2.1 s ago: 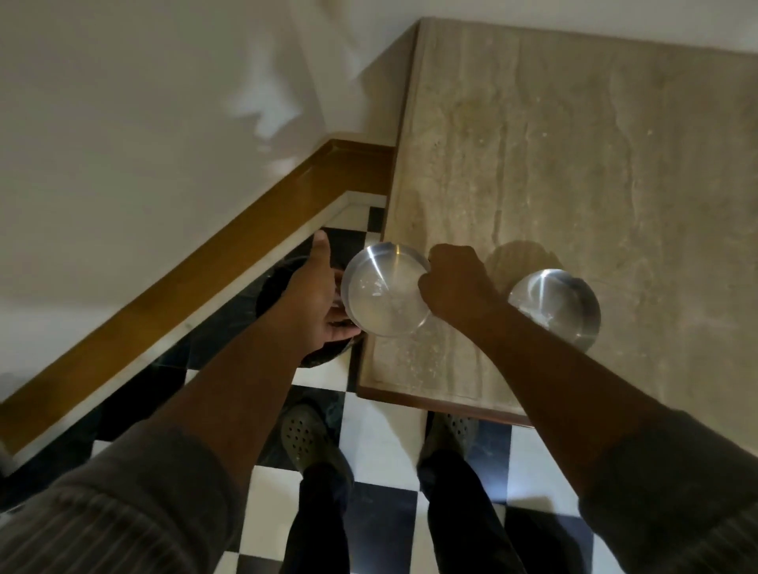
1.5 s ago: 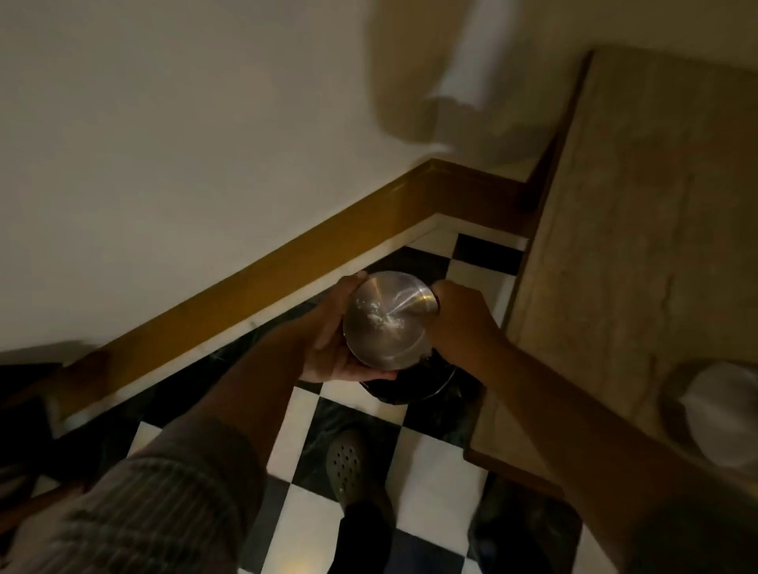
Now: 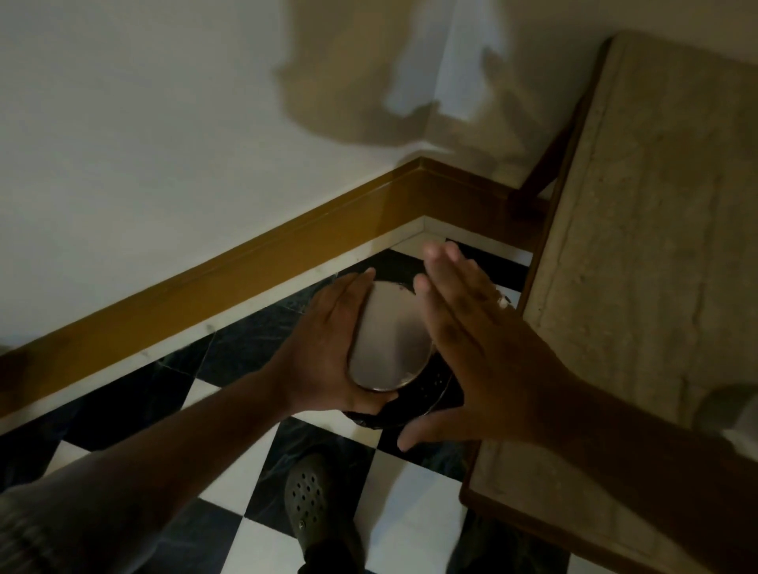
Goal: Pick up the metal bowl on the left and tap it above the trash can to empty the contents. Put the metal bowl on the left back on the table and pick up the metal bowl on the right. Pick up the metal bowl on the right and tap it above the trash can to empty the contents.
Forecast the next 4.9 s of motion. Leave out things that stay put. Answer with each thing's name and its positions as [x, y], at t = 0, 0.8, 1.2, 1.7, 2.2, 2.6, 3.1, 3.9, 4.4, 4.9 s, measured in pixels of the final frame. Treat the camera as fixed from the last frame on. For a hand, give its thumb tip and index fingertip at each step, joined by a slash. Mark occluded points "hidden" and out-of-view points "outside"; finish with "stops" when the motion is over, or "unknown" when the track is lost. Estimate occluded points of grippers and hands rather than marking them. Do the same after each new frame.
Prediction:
round steel bowl: [388, 336] [396, 339] [392, 321] [383, 333] [497, 326] [632, 338] stops
round steel bowl: [734, 424] [734, 424] [734, 424] [734, 424] [734, 424] [734, 424] [734, 424] [726, 449] [634, 373] [396, 337]
left hand: [396, 399]/[371, 285] [407, 395]/[379, 279] [411, 377]/[376, 261] [324, 308]/[351, 315] [436, 266]/[433, 294] [610, 274]/[582, 310] [642, 302]/[585, 370] outside/[741, 398] [625, 255]/[605, 344] [374, 291]/[379, 344]
right hand: [398, 434]/[405, 286] [418, 460]/[397, 341] [431, 370]/[412, 315] [426, 314]/[424, 323] [566, 308]/[551, 328] [697, 313]/[682, 321] [729, 311]/[737, 342] outside outside [449, 319]/[451, 308]

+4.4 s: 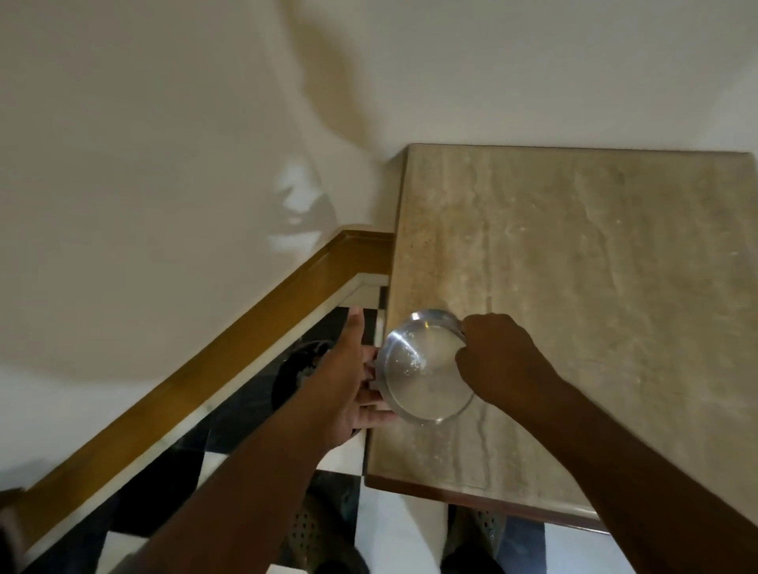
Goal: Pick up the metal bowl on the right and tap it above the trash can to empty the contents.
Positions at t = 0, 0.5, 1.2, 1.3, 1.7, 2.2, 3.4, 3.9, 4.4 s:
round steel bowl: [426, 370] [306, 383] [301, 380] [299, 384] [315, 375] [317, 383] hidden [311, 371] [323, 388]
left hand: [357, 316]/[392, 359] [269, 360]/[294, 390] [273, 361]/[292, 376] [275, 367]/[295, 376] [309, 397]/[295, 353] [317, 423]/[293, 344] unknown
right hand: [466, 346]/[449, 350] [314, 366]/[320, 357] [312, 373]/[310, 353] [312, 375]/[308, 353] [321, 387]/[311, 349] [335, 424]/[309, 372] unknown

